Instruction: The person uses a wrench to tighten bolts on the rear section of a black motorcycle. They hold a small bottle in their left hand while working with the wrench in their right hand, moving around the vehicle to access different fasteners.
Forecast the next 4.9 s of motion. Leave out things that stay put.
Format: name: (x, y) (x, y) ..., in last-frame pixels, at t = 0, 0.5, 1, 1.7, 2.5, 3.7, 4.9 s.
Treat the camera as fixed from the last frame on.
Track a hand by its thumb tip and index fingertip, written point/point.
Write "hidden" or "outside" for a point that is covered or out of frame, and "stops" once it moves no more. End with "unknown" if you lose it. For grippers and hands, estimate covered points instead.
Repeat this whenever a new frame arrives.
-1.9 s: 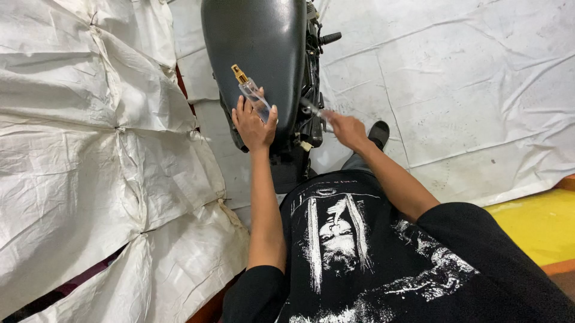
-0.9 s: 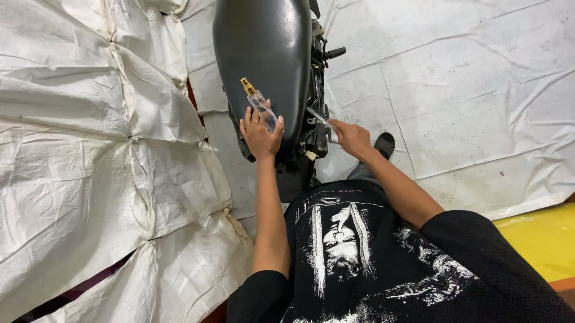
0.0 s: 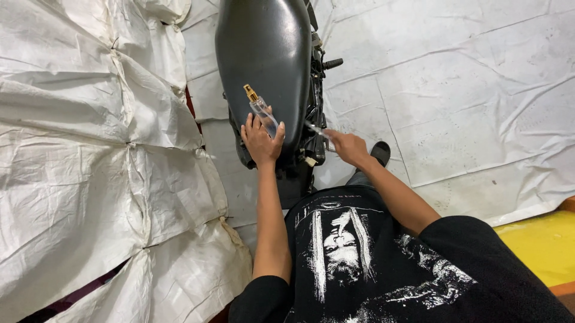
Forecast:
clear spray bottle with gold cap: (261, 110) (261, 110) (262, 110) (261, 109) (261, 110) (278, 194) (274, 206)
small clear-handled brush tool: (320, 131) (319, 127) (320, 130) (321, 131) (323, 121) (329, 125) (335, 152)
left hand: (287, 123)/(272, 121) (286, 123)/(271, 123) (286, 124)/(271, 123) (287, 124)/(274, 125) (284, 124)/(274, 118) (262, 185)/(266, 169) (278, 205)/(271, 188)
right hand: (331, 138)/(323, 131) (333, 137)/(326, 131) (331, 139)/(324, 132) (331, 138)/(325, 134) (336, 131)/(331, 127) (338, 133)/(333, 130) (345, 165)/(342, 159)

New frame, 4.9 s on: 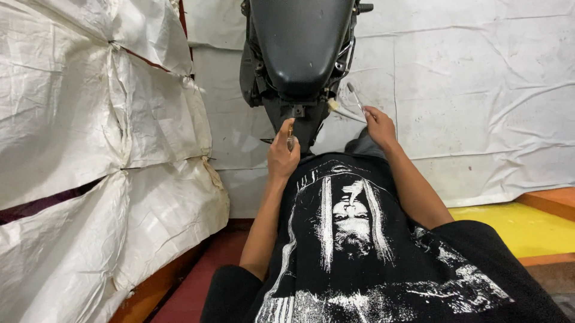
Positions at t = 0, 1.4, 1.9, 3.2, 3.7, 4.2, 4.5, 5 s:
clear spray bottle with gold cap: (290, 141) (275, 147) (244, 155) (280, 146) (292, 144) stops
small clear-handled brush tool: (358, 99) (325, 131) (297, 118) (300, 118) (303, 122) (300, 119) (299, 118) (292, 120)
left hand: (293, 141)/(292, 119) (283, 143)/(269, 127) (257, 148)/(250, 145) (292, 157)/(290, 143) (296, 153)/(299, 139) stops
right hand: (366, 114)/(362, 108) (340, 145)/(332, 139) (309, 137)/(304, 125) (302, 137)/(303, 125) (310, 143)/(309, 130) (304, 141)/(305, 126) (306, 136)/(303, 120) (302, 139)/(298, 124)

